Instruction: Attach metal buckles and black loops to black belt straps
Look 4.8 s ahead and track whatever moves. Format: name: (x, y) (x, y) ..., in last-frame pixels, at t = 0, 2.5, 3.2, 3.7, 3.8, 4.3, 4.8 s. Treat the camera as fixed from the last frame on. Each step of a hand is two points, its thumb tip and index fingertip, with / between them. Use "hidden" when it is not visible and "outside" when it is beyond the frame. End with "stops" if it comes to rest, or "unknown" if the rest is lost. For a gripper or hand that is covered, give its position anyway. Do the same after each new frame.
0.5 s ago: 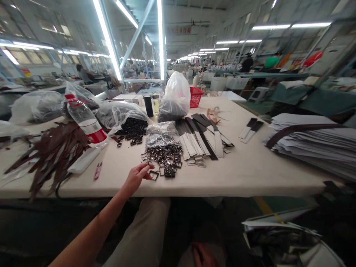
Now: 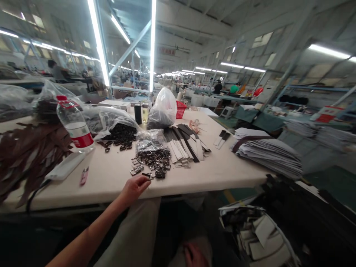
black belt strap with white backing: (190, 140) hidden (184, 171) (178, 214) (178, 214) (147, 208) (128, 227)
left hand: (151, 182)/(149, 185) (166, 221)/(168, 223) (173, 198)/(180, 207) (180, 207)/(178, 208) (177, 219)/(176, 220) (148, 219)/(151, 227) (131, 217)/(127, 228)

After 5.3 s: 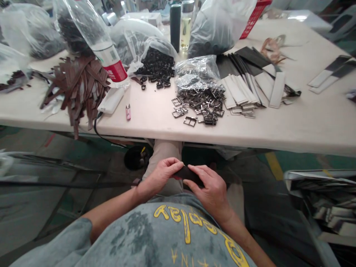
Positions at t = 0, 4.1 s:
black belt strap with white backing: (188, 174) (236, 157)
left hand: (185, 163)/(181, 170) (154, 75)/(156, 79)
right hand: (187, 178)/(188, 167) (233, 158)/(232, 155)

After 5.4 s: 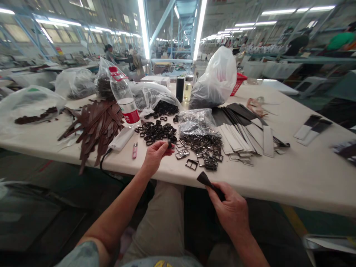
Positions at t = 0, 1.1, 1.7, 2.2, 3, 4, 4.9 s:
black belt strap with white backing: (210, 185) (202, 223) (204, 217) (205, 211) (204, 205) (197, 205) (209, 209)
black belt loop: (169, 145) (192, 200) (193, 200) (196, 197) (197, 197) (198, 221) hidden
left hand: (169, 143)/(169, 146) (194, 204)/(189, 197) (192, 205)/(193, 199) (193, 200)/(195, 194) (196, 197)/(191, 189) (180, 192)/(177, 211) (197, 205)/(192, 206)
right hand: (210, 186)/(208, 186) (198, 226)/(198, 231) (201, 220)/(202, 228) (199, 211)/(201, 222) (201, 205)/(200, 206) (199, 214)/(194, 212) (207, 217)/(207, 220)

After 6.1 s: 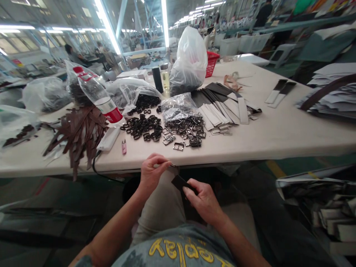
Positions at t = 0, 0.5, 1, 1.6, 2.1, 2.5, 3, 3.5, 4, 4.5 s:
black belt strap with white backing: (182, 184) (184, 184) (188, 178) (190, 186) (175, 197) (183, 188) (186, 185) (188, 182) (194, 185) (186, 184)
metal buckle: (171, 165) (177, 168) (178, 169) (182, 175) (178, 175) (179, 173) (182, 174) (183, 170) (191, 181) (184, 178)
left hand: (170, 162)/(168, 164) (177, 165)/(174, 169) (176, 167)/(175, 171) (177, 177)/(175, 181) (176, 168)/(172, 172) (178, 167)/(173, 171) (178, 169)/(173, 172) (179, 169)/(177, 173) (185, 184)/(183, 186) (178, 173)/(175, 180)
right hand: (184, 187)/(189, 197) (187, 187)/(186, 193) (188, 181)/(192, 190) (190, 187)/(190, 193) (180, 200)/(177, 205) (186, 191)/(184, 196) (188, 189)/(186, 193) (193, 186)/(191, 192) (191, 186)/(190, 193) (190, 188)/(186, 194)

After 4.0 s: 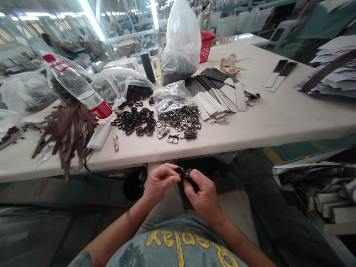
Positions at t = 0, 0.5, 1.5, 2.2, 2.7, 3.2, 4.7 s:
black belt strap with white backing: (188, 179) (181, 178) (180, 175) (180, 176) (181, 185) (179, 183) (176, 182)
metal buckle: (185, 174) (178, 172) (176, 164) (179, 174) (180, 175) (177, 177) (175, 180)
left hand: (179, 178)/(177, 181) (171, 168)/(169, 174) (172, 163)/(167, 169) (177, 170)/(171, 176) (180, 173)/(177, 165) (177, 171)/(175, 167) (172, 171)/(173, 171)
right hand: (185, 180)/(185, 187) (185, 182)/(181, 187) (186, 179)/(184, 185) (182, 182)/(180, 186) (182, 180)/(182, 185) (178, 179)/(180, 184) (177, 183)/(183, 192)

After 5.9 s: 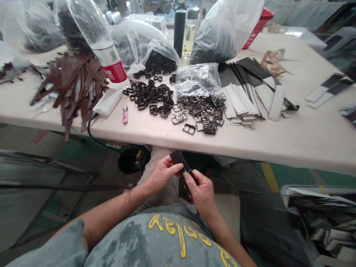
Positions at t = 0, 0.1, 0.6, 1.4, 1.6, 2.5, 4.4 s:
black belt strap with white backing: (182, 167) (182, 166) (184, 168) (204, 183) (202, 184) (240, 143) (297, 163)
metal buckle: (185, 171) (186, 170) (187, 174) (206, 175) (202, 175) (220, 164) (281, 187)
black belt loop: hidden hidden hidden hidden hidden (233, 150) (300, 164)
left hand: (184, 165)/(181, 163) (186, 167)/(182, 162) (185, 169)/(182, 165) (205, 186)/(211, 166) (197, 194)/(202, 173) (224, 173)/(219, 171) (165, 114)/(166, 116)
right hand: (185, 174)/(187, 184) (185, 174)/(187, 185) (186, 177)/(188, 188) (201, 176)/(197, 182) (201, 182)/(205, 192) (224, 180)/(222, 166) (274, 186)/(261, 179)

